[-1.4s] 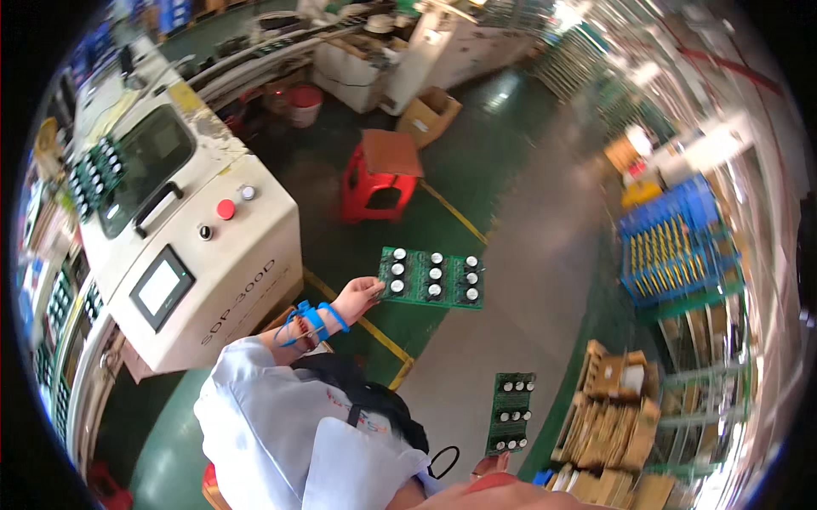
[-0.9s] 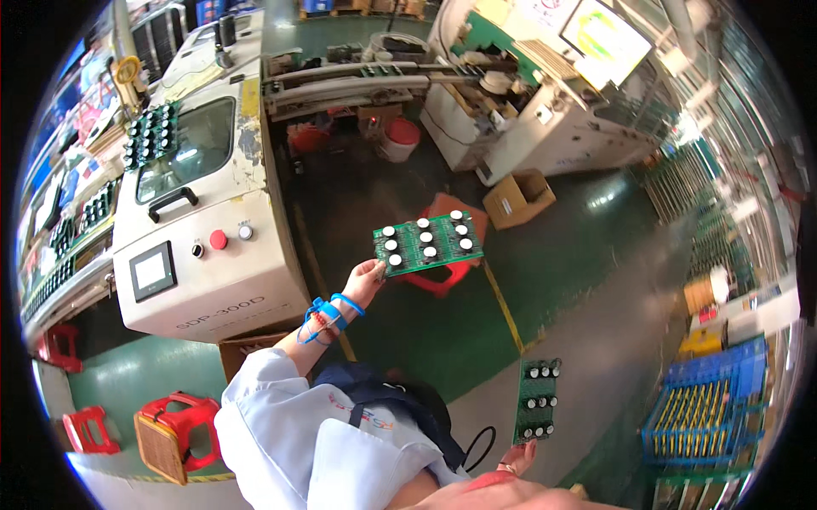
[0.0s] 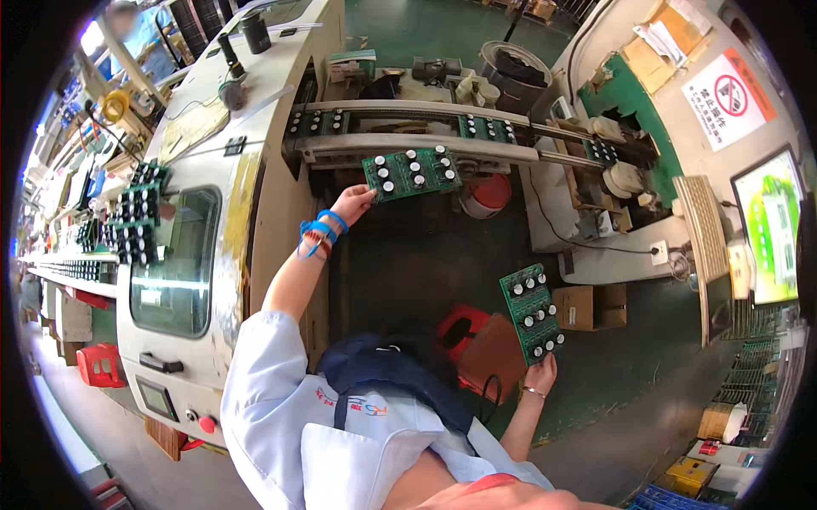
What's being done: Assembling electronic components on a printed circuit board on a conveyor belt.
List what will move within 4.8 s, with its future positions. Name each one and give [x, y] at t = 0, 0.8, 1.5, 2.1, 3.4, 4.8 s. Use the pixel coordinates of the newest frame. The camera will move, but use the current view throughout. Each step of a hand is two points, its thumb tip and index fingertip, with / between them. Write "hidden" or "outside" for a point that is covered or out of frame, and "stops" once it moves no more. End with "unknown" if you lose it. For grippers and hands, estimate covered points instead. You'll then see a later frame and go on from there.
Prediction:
green circuit board with capacitors: [411, 173] [430, 130] [427, 140] [453, 130] stops
green circuit board with capacitors: [532, 314] [548, 194] [540, 184] [551, 194] [517, 144] [520, 139]
green circuit board with capacitors: [488, 129] [488, 129] [488, 129] [502, 139] [568, 152] [568, 152]
left hand: [376, 191]/[373, 197] [400, 144]/[393, 146] [396, 153]/[389, 156] [482, 145]/[470, 152] [483, 146]/[477, 162] [387, 284]/[373, 280]
right hand: [550, 353]/[548, 350] [575, 224]/[572, 220] [569, 210]/[566, 208] [576, 226]/[573, 222] [532, 165]/[532, 169] [388, 191]/[376, 178]

